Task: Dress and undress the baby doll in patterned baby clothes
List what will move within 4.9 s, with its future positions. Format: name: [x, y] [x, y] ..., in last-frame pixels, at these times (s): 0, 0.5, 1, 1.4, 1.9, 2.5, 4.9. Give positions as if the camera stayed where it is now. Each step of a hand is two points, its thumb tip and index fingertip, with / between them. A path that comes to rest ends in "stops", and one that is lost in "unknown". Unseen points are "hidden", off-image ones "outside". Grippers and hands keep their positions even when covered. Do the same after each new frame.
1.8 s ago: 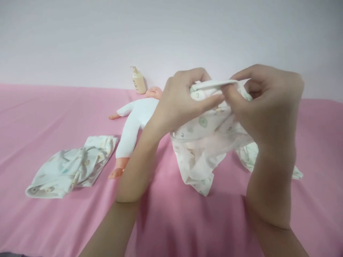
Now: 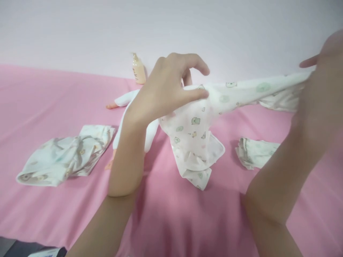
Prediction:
patterned baby shirt: [199, 120] [196, 122] [206, 135] [207, 150] [216, 141] [228, 114] [201, 100]
left hand: [208, 90]/[209, 78] [224, 78]/[221, 64] [221, 80]/[241, 69] [225, 92]/[282, 40] [221, 86]/[232, 70] [199, 91]/[228, 68] [129, 39]/[141, 32]
right hand: outside/[299, 72] [270, 70]/[261, 69] [226, 105]/[220, 84] [243, 100]/[221, 83] unknown

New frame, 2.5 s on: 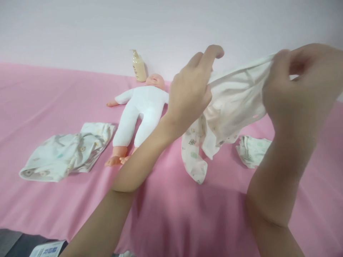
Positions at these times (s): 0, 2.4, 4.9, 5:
patterned baby shirt: [228, 111] [195, 96] [199, 139] [199, 135]
left hand: [197, 87]/[227, 61] [125, 33]/[136, 25] [173, 116]/[173, 115] [173, 112]/[175, 111]
right hand: [285, 61]/[299, 81] [282, 76]/[286, 67] [225, 123]/[219, 122] [224, 120]/[220, 119]

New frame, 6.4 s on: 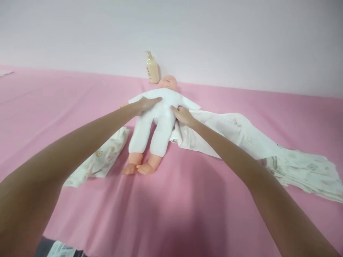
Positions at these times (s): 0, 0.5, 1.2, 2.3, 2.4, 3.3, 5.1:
patterned baby shirt: [225, 132] [225, 132] [225, 132] [180, 129] [180, 127] [189, 133] [192, 136]
baby doll: [160, 111] [152, 90] [238, 129] [225, 133] [227, 132] [242, 128] [238, 136]
left hand: [163, 99]/[153, 101] [156, 78]/[148, 77] [240, 135]/[225, 107] [208, 128]/[208, 128] [204, 123]/[206, 127] [188, 106]/[188, 104] [206, 104]/[200, 105]
right hand: [170, 106]/[173, 113] [173, 77]/[171, 82] [252, 117]/[247, 110] [189, 114]/[191, 110] [192, 109]/[195, 104] [188, 111]/[188, 106] [201, 121]/[201, 115]

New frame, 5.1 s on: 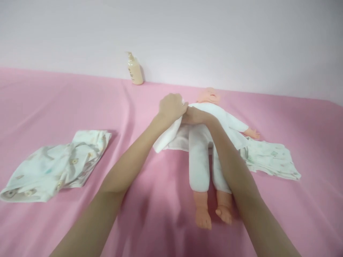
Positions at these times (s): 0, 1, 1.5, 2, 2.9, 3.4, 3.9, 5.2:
patterned baby shirt: [176, 136] [180, 136] [176, 136] [171, 128] [173, 119] [180, 140] [177, 123] hidden
baby doll: [206, 132] [210, 133] [203, 129] [194, 130] [196, 139] [200, 140] [203, 139] [193, 138]
left hand: [185, 104]/[180, 106] [191, 109]/[193, 112] [187, 107]/[187, 107] [184, 87]/[186, 91] [207, 125]/[209, 121] [208, 134]/[217, 111] [215, 127]/[215, 119] [219, 111]/[210, 106]
right hand: [182, 120]/[182, 115] [222, 106]/[226, 112] unknown

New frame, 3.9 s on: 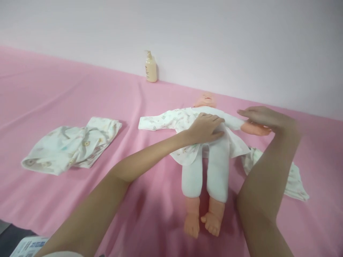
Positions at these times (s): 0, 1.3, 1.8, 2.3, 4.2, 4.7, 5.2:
patterned baby shirt: [185, 123] hidden hidden [182, 124] [191, 119] [228, 119] [205, 114]
baby doll: [210, 141] [199, 139] [198, 140] [199, 140] [192, 138] [188, 148] [188, 148]
left hand: [223, 132]/[224, 124] [229, 116]/[221, 110] [230, 118]/[222, 113] [228, 118]/[222, 112] [235, 114]/[229, 119] unknown

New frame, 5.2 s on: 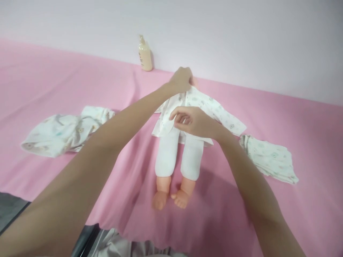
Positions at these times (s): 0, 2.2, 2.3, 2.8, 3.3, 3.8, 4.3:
patterned baby shirt: [197, 101] [127, 144] stops
patterned baby pants: [271, 158] [200, 73] [198, 74] [202, 153] [193, 182] [205, 192] [220, 175]

